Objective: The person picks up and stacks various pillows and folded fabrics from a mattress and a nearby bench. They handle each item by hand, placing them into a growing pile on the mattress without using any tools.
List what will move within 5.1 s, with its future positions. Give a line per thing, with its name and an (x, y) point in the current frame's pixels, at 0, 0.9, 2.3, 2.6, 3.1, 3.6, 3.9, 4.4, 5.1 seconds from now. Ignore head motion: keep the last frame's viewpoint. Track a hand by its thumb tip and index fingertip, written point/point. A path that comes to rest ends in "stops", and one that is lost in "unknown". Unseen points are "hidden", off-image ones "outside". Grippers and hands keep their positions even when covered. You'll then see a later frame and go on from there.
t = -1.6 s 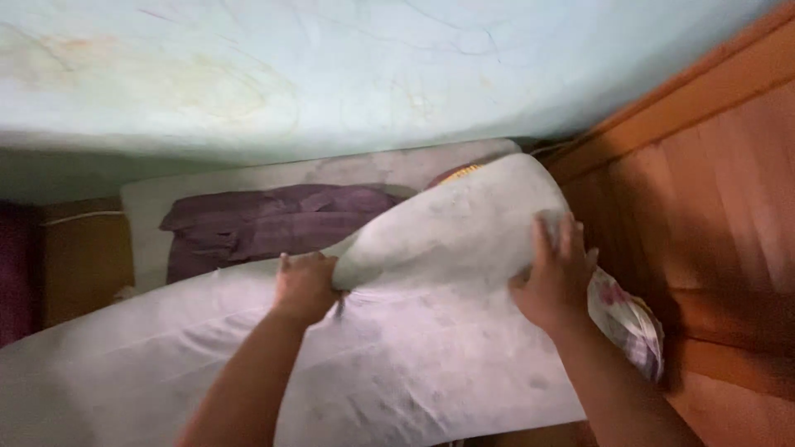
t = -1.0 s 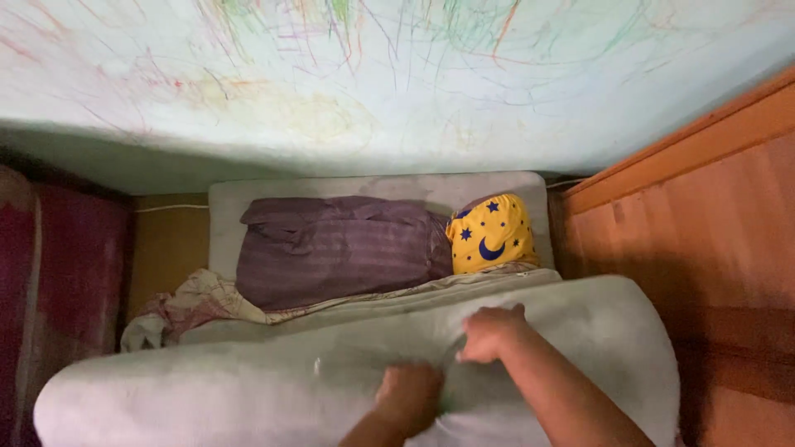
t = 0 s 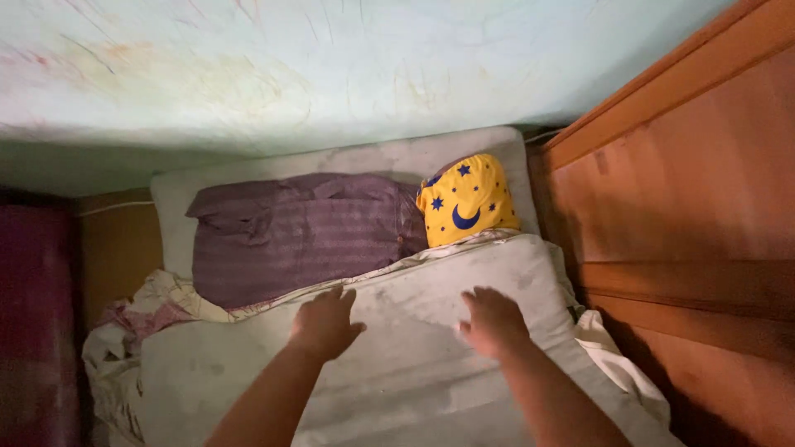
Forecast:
purple striped pillow: (304, 238) (335, 235) hidden hidden hidden hidden outside outside hidden
left hand: (362, 329)/(350, 295) (308, 256)/(314, 245) unknown
right hand: (460, 322)/(463, 296) (430, 235)/(434, 231) unknown

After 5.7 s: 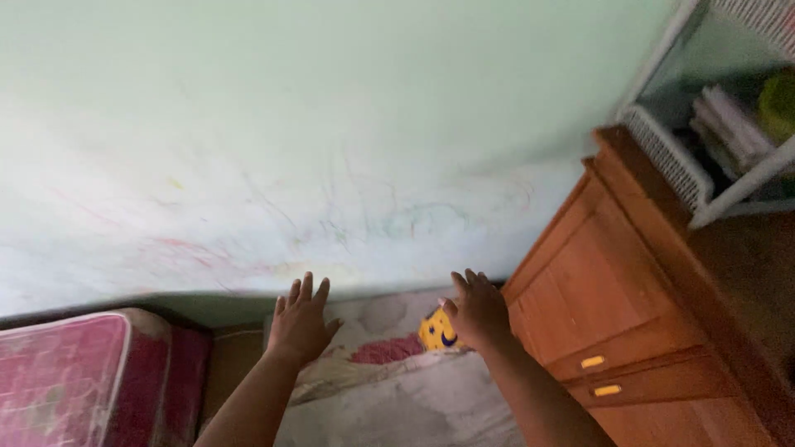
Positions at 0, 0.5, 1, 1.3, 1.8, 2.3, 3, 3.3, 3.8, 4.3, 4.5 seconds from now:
yellow moon-and-star bolster: (439, 330) (439, 330) (439, 330) (453, 322) (453, 337) (451, 308) (452, 256) (406, 307) (232, 444) outside outside
left hand: (339, 320)/(326, 281) (407, 330)/(400, 307) (441, 341)/(436, 321) (446, 348)/(438, 329) (430, 358)/(438, 349) (427, 329)/(434, 327) (410, 252)/(412, 248) (373, 261)/(324, 224) (193, 355)/(174, 350) outside outside
right hand: (443, 300)/(454, 274) (464, 320)/(471, 305) (465, 335)/(471, 323) (461, 341)/(468, 338) (472, 364)/(466, 352) (467, 347)/(472, 318) (469, 244)/(478, 234) (411, 242)/(417, 230) (271, 300)/(280, 296) outside outside

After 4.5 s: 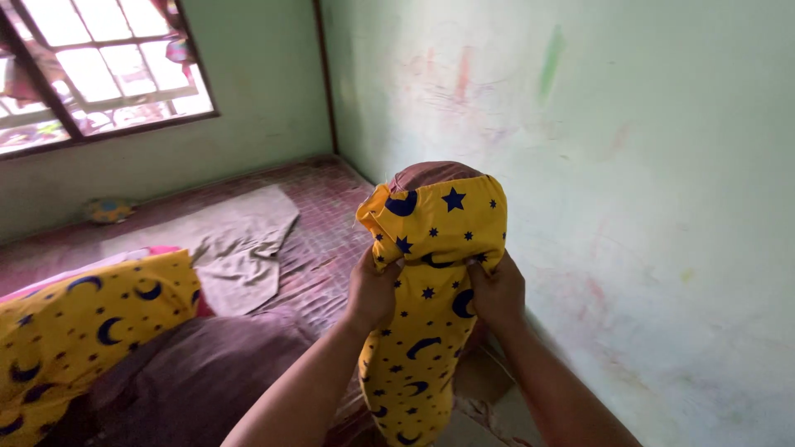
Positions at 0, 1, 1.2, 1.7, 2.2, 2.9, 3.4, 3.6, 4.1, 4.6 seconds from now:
yellow moon-and-star bolster: (429, 304) (368, 275) (266, 250) outside (5, 299) (142, 316) (142, 316) (142, 316) hidden hidden
left hand: (404, 264)/(398, 247) (333, 240)/(327, 228) (260, 227)/(259, 222) outside (57, 345)/outside (182, 291)/(152, 263) (309, 291)/(298, 260) (363, 300)/(355, 264) (504, 353)/(500, 309) (547, 366)/(544, 323)
right hand: (472, 255)/(474, 255) (386, 204)/(391, 204) (310, 177)/(315, 174) (78, 312)/(71, 277) (124, 337)/(123, 303) (243, 295)/(251, 261) (373, 307)/(386, 274) (421, 316)/(438, 281) (561, 363)/(577, 344) (605, 394)/(635, 382)

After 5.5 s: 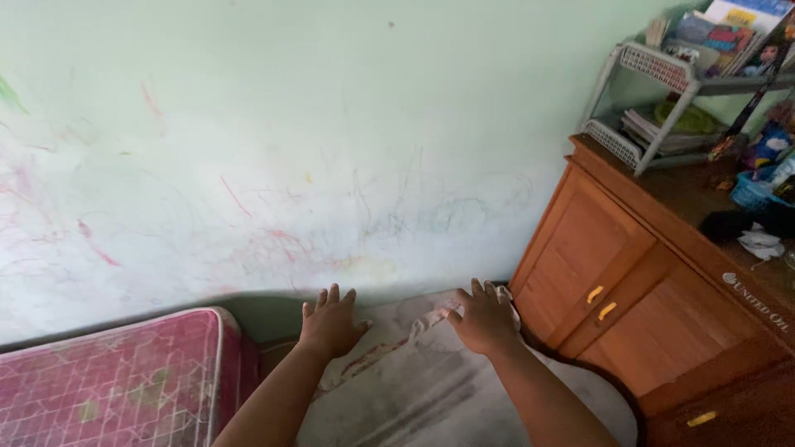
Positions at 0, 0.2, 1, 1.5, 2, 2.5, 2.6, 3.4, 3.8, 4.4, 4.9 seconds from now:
cream and pink patterned sheet: (397, 341) (397, 341) (397, 341) (397, 341) (397, 341) (397, 374) (395, 376) (385, 324) (384, 284) (401, 328) (414, 303)
left hand: (369, 323)/(352, 292) (390, 322)/(373, 296) (383, 416)/(369, 403) (381, 403)/(367, 392) (366, 406)/(363, 389) (367, 406)/(370, 403) (366, 408)/(370, 404) (344, 315)/(350, 306) (327, 234)/(326, 223) (385, 280)/(390, 272) (357, 245)/(362, 239)
right hand: (445, 308)/(459, 293) (456, 307)/(467, 292) (440, 382)/(440, 365) (416, 384)/(414, 369) (409, 375)/(409, 364) (415, 383)/(417, 380) (415, 376)/(415, 378) (422, 290)/(421, 293) (413, 227)/(406, 222) (425, 287)/(412, 253) (437, 285)/(435, 276)

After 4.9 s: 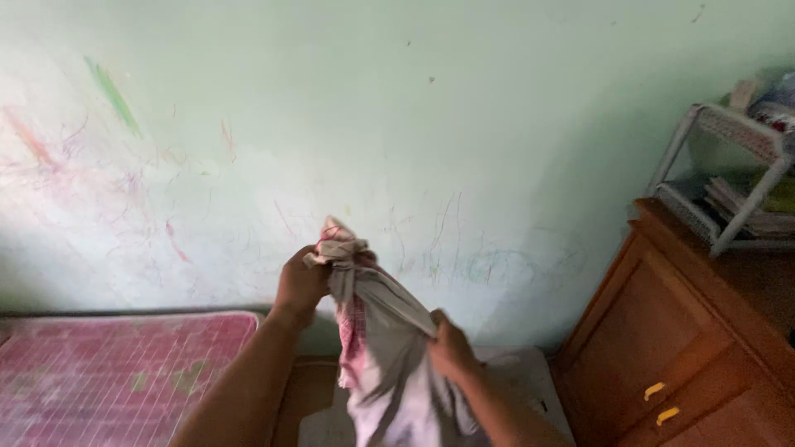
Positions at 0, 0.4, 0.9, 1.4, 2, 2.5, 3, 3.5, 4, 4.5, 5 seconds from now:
cream and pink patterned sheet: (388, 348) (429, 354) (395, 363) (339, 326) (274, 373) (288, 382) (283, 407) outside outside outside outside
left hand: (329, 265)/(336, 260) (354, 298)/(333, 258) (373, 272)/(380, 259) (262, 254)/(270, 242) (288, 306)/(297, 295) (264, 376)/(226, 321) (232, 376)/(228, 363) (163, 405)/(161, 396) outside outside outside
right hand: (425, 334)/(425, 324) (443, 249)/(443, 239) (410, 319)/(415, 273) (431, 240)/(430, 228) (276, 315)/(298, 284) (290, 305)/(281, 289) (263, 303)/(257, 285) (207, 329)/(200, 303) outside outside (70, 327)/(80, 331)

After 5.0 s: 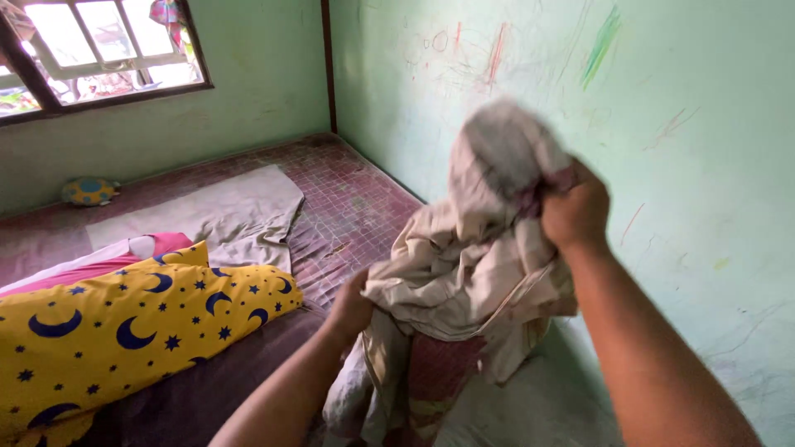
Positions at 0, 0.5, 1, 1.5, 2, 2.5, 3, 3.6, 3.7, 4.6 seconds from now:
cream and pink patterned sheet: (460, 273) (399, 322) (328, 327) outside outside outside outside outside outside hidden
left hand: (390, 296)/(392, 278) (398, 275)/(392, 261) (325, 312)/(241, 253) outside outside outside outside outside outside (183, 364)/(198, 318)
right hand: (547, 179)/(549, 185) (390, 291)/(401, 241) (316, 255)/(302, 224) outside outside outside outside outside outside (215, 385)/(255, 356)

